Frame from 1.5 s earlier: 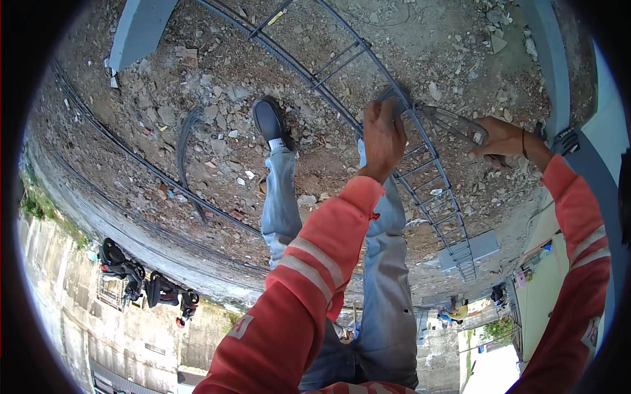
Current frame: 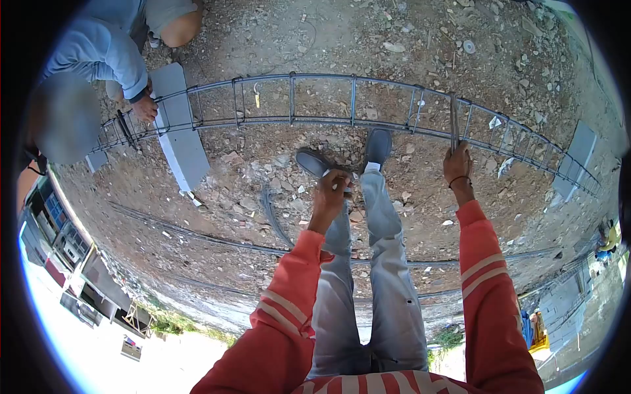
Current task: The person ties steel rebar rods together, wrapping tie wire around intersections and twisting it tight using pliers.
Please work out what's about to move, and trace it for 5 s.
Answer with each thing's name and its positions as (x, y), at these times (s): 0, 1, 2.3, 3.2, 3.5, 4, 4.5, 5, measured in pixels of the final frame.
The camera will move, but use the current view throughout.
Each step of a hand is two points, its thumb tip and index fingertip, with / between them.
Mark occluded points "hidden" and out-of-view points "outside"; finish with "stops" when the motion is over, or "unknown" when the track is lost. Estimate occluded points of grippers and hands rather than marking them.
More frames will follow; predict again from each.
thin piece of tie wire: (345, 179) (333, 177) (287, 124) (289, 121) (291, 119) (292, 121) (299, 120) (296, 124)
left hand: (347, 178)/(349, 175) (330, 162)/(336, 166) (292, 120)/(286, 119) (289, 120)/(283, 120) (291, 123)/(284, 122) stops
right hand: (448, 152)/(458, 145) (330, 195)/(347, 177) (289, 127)/(285, 131) (297, 116)/(302, 120) (293, 108)/(301, 107) (297, 107)/(299, 90) (320, 112)/(325, 113) (305, 144)/(308, 127)

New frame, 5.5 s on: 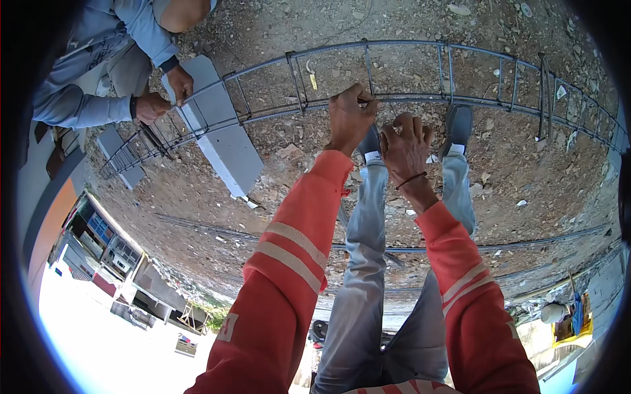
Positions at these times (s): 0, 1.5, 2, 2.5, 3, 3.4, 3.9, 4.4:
thin piece of tie wire: (386, 108) (408, 115) (391, 131) (375, 107) (373, 116) (371, 113) (362, 123) (385, 116)
left hand: (379, 103)/(369, 101) (379, 102)/(370, 100) (379, 104)/(370, 101) (382, 101)/(371, 99) (372, 122)/(374, 107) (351, 124)/(371, 105) (359, 118)/(366, 105) (368, 108)/(377, 108)
right hand: (384, 134)/(388, 132) (405, 143)/(407, 145) (396, 177)/(401, 175) (373, 116)/(376, 99) (376, 135)/(372, 131) (380, 116)/(380, 123) (366, 118)/(360, 129) (407, 135)/(412, 138)

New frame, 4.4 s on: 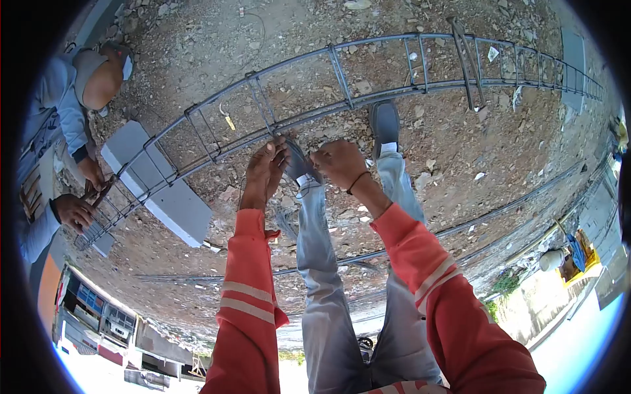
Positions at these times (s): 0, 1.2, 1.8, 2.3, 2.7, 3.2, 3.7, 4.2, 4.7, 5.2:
steel pincer pliers: (466, 63) (313, 161) (304, 154) (293, 169) (282, 195) (301, 166) (293, 181) (297, 168) (290, 173) (303, 186)
thin piece of tie wire: (288, 145) (271, 150) (269, 156) hidden hidden hidden hidden hidden hidden hidden
left hand: (266, 144)/(279, 139) (269, 158)/(273, 157) (269, 159)/(274, 162) (414, 328)/(422, 298) (283, 110)/(256, 110) (278, 109)/(267, 107) (276, 113)/(264, 108) (277, 111)/(264, 104) (275, 119)/(274, 115) (276, 111)/(265, 103)
right hand: (314, 157)/(323, 158) (334, 184)/(324, 164) (329, 175)/(316, 158) (288, 193)/(300, 179) (270, 206)/(272, 204) (315, 199)/(319, 164) (289, 207)/(294, 191) (310, 199)/(314, 178) (304, 208)/(297, 197) (321, 209)/(307, 201)

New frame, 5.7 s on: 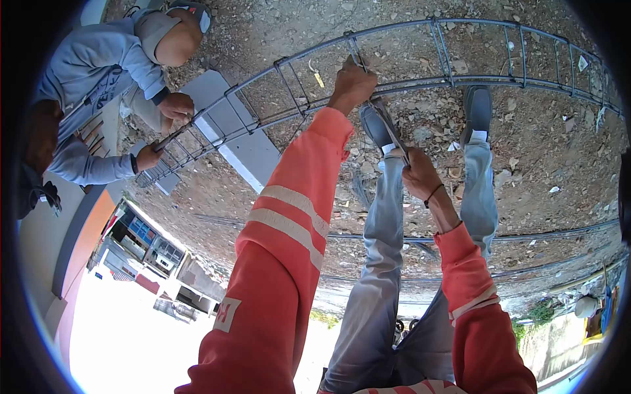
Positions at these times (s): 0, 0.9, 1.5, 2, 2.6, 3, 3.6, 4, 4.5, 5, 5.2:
steel pincer pliers: (392, 132) (382, 135) (397, 163) (426, 156) (387, 133) (389, 129) (389, 126) (387, 129) (369, 155) (411, 188) (417, 151)
thin piece of tie wire: hidden hidden hidden hidden hidden hidden hidden hidden hidden (352, 100) (365, 103)
left hand: (372, 74)/(359, 65) (367, 80)/(351, 68) (369, 74)/(358, 64) (369, 75)/(356, 65) (370, 75)/(351, 67) (370, 75)/(350, 69) (367, 78)/(349, 69) (369, 77)/(356, 67) (370, 76)/(354, 71) (357, 98)/(344, 95) (359, 106)/(362, 106)
right hand: (408, 166)/(399, 158) (397, 167)/(397, 149) (408, 197)/(406, 184) (437, 184)/(432, 173) (409, 167)/(400, 147) (407, 162)/(398, 147) (407, 158)/(399, 142) (404, 158)/(393, 137) (391, 175)/(385, 162) (429, 213)/(414, 202) (432, 182)/(418, 161)

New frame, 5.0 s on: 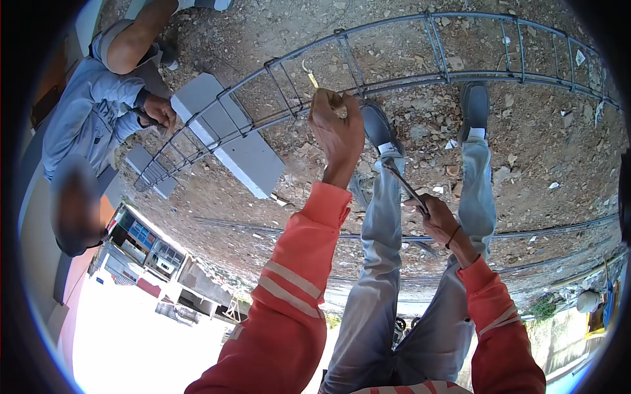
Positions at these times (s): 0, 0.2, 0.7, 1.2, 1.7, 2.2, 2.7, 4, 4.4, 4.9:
steel pincer pliers: (407, 188) (413, 150) (389, 140) (383, 133) (383, 135) (377, 125) (380, 148) (395, 144) (385, 151) (448, 226)
thin piece of tie wire: (344, 100) (358, 103) (357, 114) (358, 112) (357, 113) hidden hidden hidden hidden hidden
left hand: (349, 98)/(336, 95) (352, 106)/(356, 105) (353, 117)/(356, 130) (354, 121)/(360, 133) (354, 119)/(363, 133) (381, 113)/(380, 113) (392, 111)/(402, 110) (383, 94)/(389, 110) (392, 103)/(401, 113) (457, 160)/(464, 171)
right hand: (427, 213)/(411, 202) (428, 181)/(413, 161) (408, 174)/(388, 157) (398, 164)/(385, 150) (403, 162)/(389, 149) (377, 135)/(382, 122) (375, 172)/(377, 171) (396, 167)/(413, 163) (375, 181)/(381, 192) (437, 246)/(439, 237)

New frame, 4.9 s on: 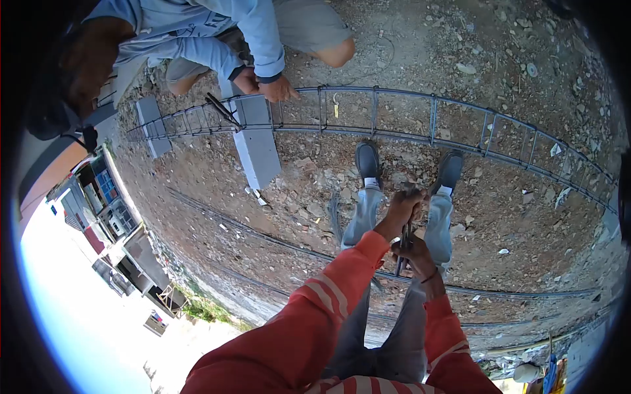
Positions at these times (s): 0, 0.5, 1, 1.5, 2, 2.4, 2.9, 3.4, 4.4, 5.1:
steel pincer pliers: (406, 234) (455, 354) outside outside outside outside outside outside (182, 340) (134, 271)
left hand: (422, 192)/(425, 201) (469, 393)/(466, 374) outside outside outside outside outside outside (170, 336)/(175, 333) (128, 300)/(128, 292)
right hand: (395, 247)/(398, 243) (490, 344)/(489, 330) outside unknown

